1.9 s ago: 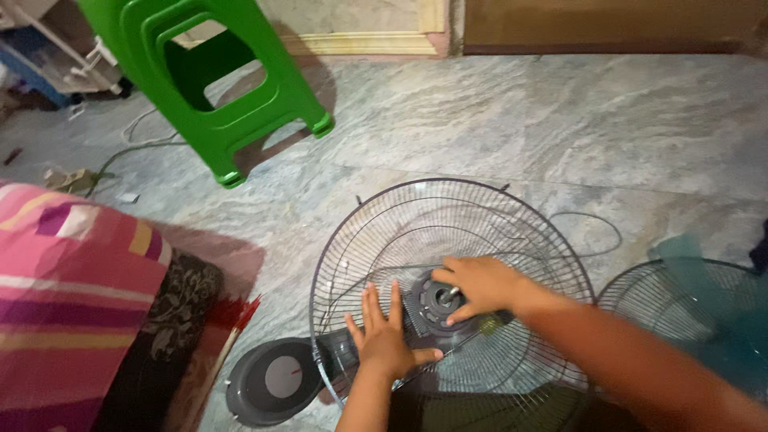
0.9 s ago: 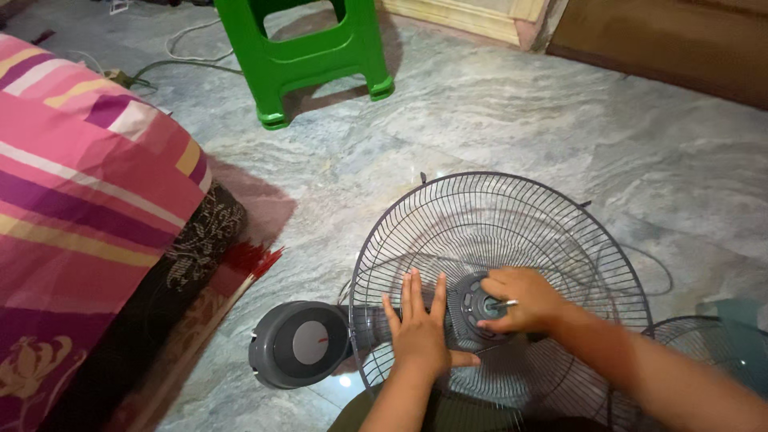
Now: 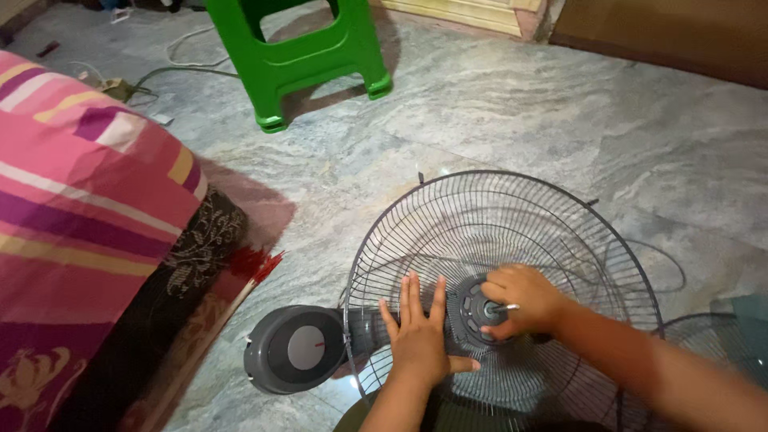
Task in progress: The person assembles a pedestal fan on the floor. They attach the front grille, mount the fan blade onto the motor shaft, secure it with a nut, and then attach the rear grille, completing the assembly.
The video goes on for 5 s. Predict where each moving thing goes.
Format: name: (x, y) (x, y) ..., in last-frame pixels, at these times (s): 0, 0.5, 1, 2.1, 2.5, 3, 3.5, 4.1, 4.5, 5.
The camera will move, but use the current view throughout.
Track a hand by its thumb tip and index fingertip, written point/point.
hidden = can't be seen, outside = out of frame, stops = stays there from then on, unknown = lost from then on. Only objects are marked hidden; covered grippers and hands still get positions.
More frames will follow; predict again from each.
grey plastic grille lock ring: (487, 312) (489, 311) (490, 314) (505, 329) stops
translucent teal fan blade: (746, 346) (746, 346) (746, 346) (746, 346) (746, 346) (746, 346) (746, 346) (696, 397) (711, 388) (678, 314)
left hand: (476, 374)/(437, 277) (476, 375)/(435, 278) (478, 373)/(435, 279) (535, 371)/(506, 298) (625, 405)/(609, 325) outside/(760, 402) outside outside outside outside/(742, 385)
right hand: (489, 333)/(493, 298) (478, 329)/(496, 297) (480, 330)/(488, 298) (556, 363)/(591, 321) (637, 388)/(688, 355) outside outside outside outside outside

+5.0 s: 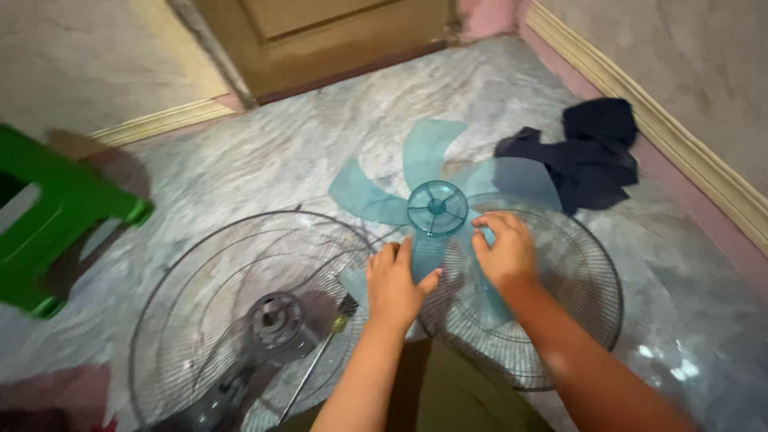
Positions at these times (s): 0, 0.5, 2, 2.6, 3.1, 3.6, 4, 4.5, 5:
translucent teal fan blade: (437, 209) (327, 245) (291, 297) (295, 304) (289, 291) stops
left hand: (440, 274)/(408, 236) (335, 320)/(288, 296) (302, 368)/(255, 356) (307, 374)/(260, 360) (298, 366)/(249, 351) (299, 362)/(251, 349) (300, 362)/(252, 346) (298, 363)/(249, 345) (289, 366)/(246, 343)
right hand: (478, 233)/(478, 224) (357, 263)/(355, 249) (315, 309)/(308, 295) (318, 313)/(314, 301) (312, 304)/(307, 291) (313, 302)/(309, 290) (316, 304)/(310, 290) (319, 306)/(312, 289) (320, 310)/(315, 292)

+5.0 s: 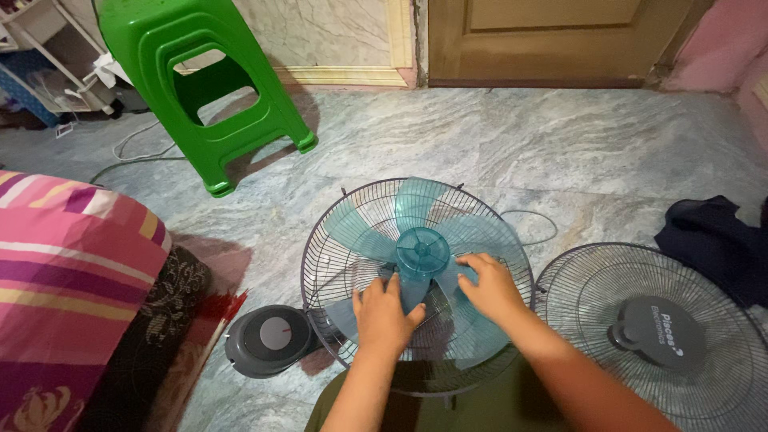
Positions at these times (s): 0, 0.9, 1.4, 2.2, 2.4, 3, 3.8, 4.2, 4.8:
left hand: (422, 310)/(392, 275) (410, 308)/(392, 279) (406, 303)/(389, 276) (391, 298)/(367, 270) (401, 304)/(378, 273) (407, 308)/(385, 274) (418, 312)/(398, 278) (424, 315)/(402, 278) (422, 318)/(399, 277)
right hand: (460, 278)/(459, 261) (456, 289)/(453, 273) (456, 290)/(455, 275) (476, 265)/(485, 266) (465, 272)/(471, 269) (456, 282)/(458, 275) (449, 293)/(447, 275) (439, 303)/(436, 272) (439, 305)/(437, 271)

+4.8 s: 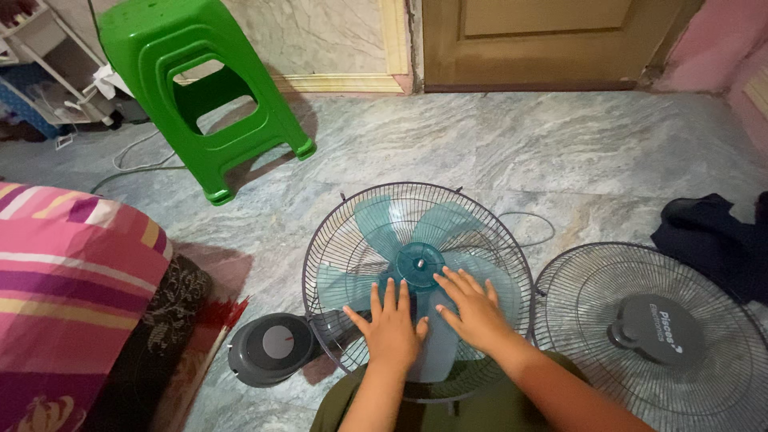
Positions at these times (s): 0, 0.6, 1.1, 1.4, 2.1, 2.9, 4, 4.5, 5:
small grey blade cap nut: (616, 332) (616, 332) (618, 335) (619, 336) (622, 340) (614, 298) (441, 261) (425, 262) (425, 266)
left hand: (423, 323)/(399, 283) (483, 313)/(464, 265) (555, 329)/(549, 277) (593, 350)/(591, 299) (609, 375)/(610, 325) (598, 344)/(593, 286) (435, 299)/(404, 260) (431, 292)/(394, 258) (435, 298)/(397, 258)
right hand: (439, 310)/(437, 276) (491, 297)/(501, 264) (568, 312)/(585, 282) (616, 336)/(638, 308) (615, 346)/(636, 331) (610, 306)/(627, 289) (445, 271)/(443, 249) (436, 266)/(421, 251) (426, 276)/(432, 260)

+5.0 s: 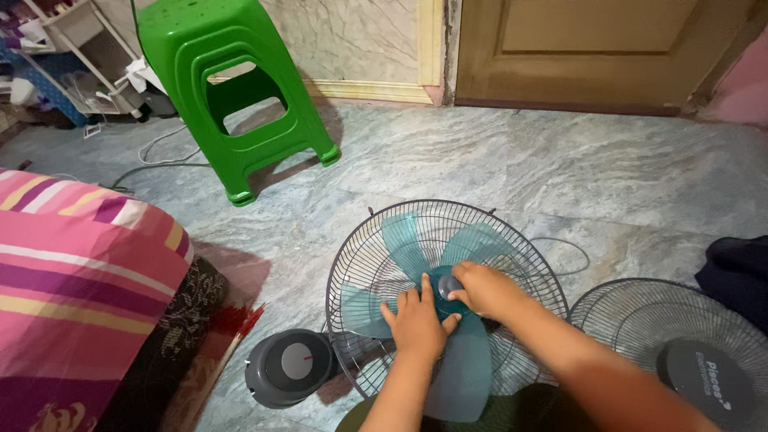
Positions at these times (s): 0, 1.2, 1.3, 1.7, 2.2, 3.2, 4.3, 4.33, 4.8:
right hand: (451, 297)/(457, 281) (450, 297)/(466, 279) (458, 306)/(446, 272) (449, 298)/(469, 284) (451, 303)/(472, 287) (455, 302)/(457, 277) (454, 304)/(470, 278) (453, 305)/(464, 275) (449, 304)/(460, 278)

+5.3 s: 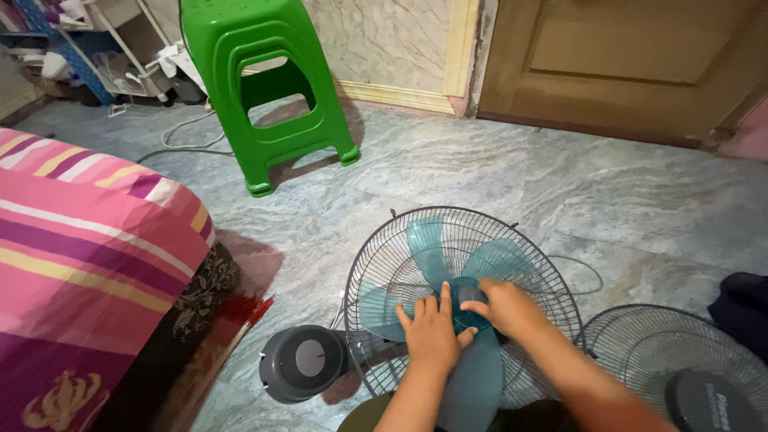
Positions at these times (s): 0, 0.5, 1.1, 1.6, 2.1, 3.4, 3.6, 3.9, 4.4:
right hand: (470, 308)/(483, 295) (470, 311)/(489, 301) (469, 306)/(485, 289) (472, 303)/(485, 288) (465, 306)/(489, 297) (466, 304)/(481, 292) (461, 307)/(467, 278) (467, 307)/(471, 285) (472, 309)/(459, 291)

